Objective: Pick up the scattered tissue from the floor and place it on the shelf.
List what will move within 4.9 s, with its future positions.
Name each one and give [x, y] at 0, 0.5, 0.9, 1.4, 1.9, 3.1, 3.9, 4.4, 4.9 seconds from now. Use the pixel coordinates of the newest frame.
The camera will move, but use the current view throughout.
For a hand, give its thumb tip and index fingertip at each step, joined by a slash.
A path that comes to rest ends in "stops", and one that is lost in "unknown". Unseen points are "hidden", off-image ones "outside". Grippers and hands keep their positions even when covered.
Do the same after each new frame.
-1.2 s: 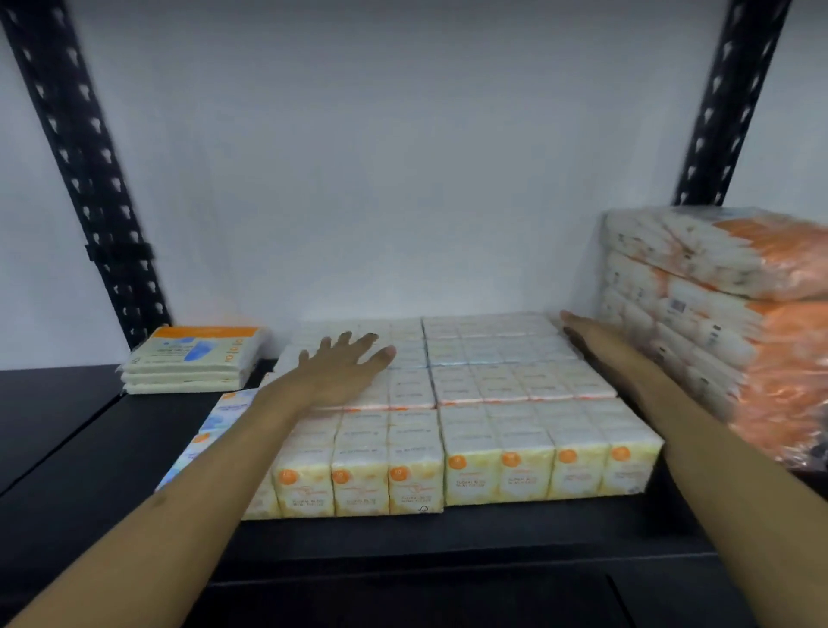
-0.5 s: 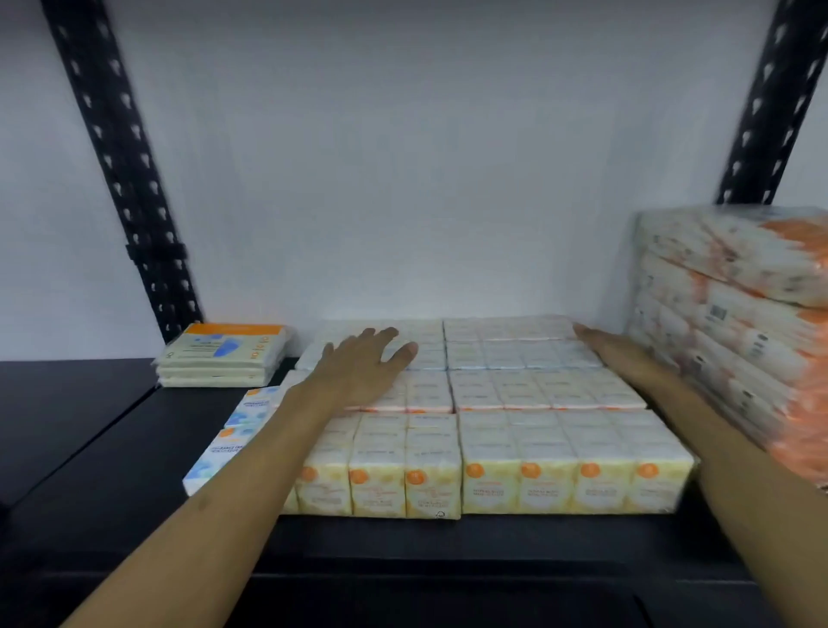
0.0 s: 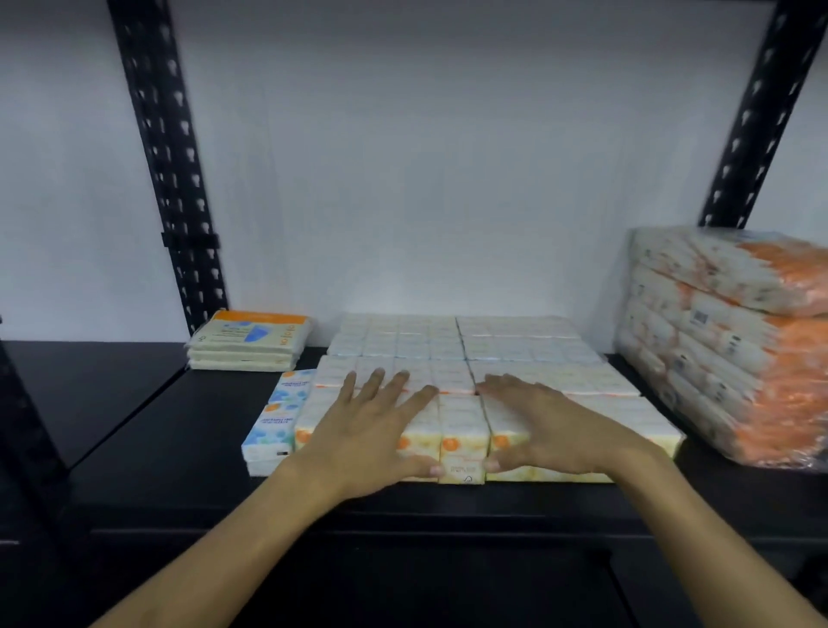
left hand: [442, 469]/[435, 381] [442, 461]/[432, 377] [420, 438]/[404, 365] [224, 355]/[204, 342] [205, 336]/[200, 338] [201, 334]/[196, 337] [201, 332]/[188, 332] [195, 328]/[188, 330] [197, 334]/[204, 338]
right hand: [483, 469]/[473, 378] [481, 463]/[470, 381] [443, 413]/[450, 359] [292, 348]/[307, 342] [270, 359]/[280, 314] [268, 365]/[272, 321] [272, 363]/[275, 317] [253, 331]/[265, 313] [220, 341]/[208, 323]

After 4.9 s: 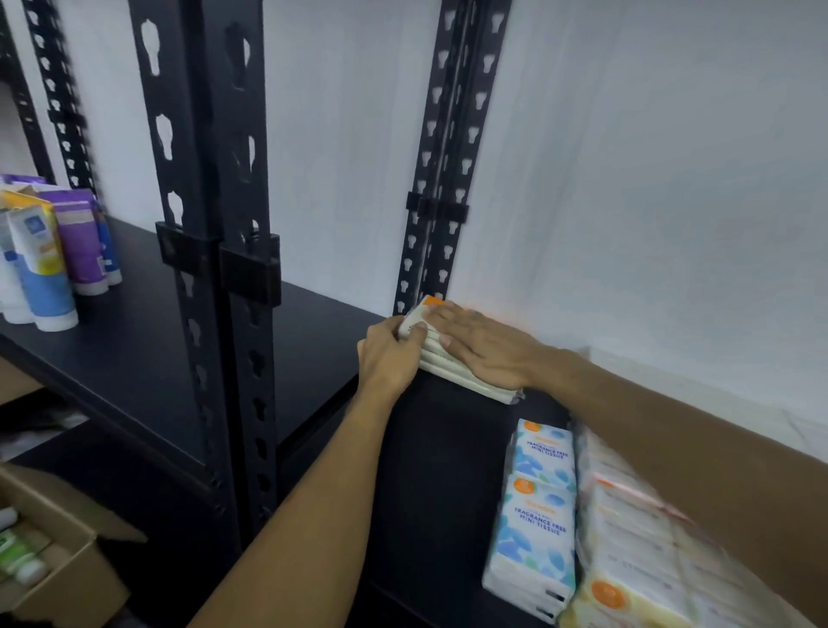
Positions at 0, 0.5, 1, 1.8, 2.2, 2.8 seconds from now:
stack of flat wipe packs with orange stripe: [462, 350] [464, 352] [467, 348] [480, 363] stops
left hand: [419, 321]/[423, 327] [420, 326]/[425, 334] [422, 322]/[412, 319] [496, 416]/[493, 412] [551, 448]/[539, 440] [521, 442]/[526, 441]
right hand: [443, 339]/[431, 310] [442, 344]/[428, 318] [479, 333]/[469, 286] [544, 527]/[542, 437] [542, 530]/[542, 456] [654, 491]/[639, 406]

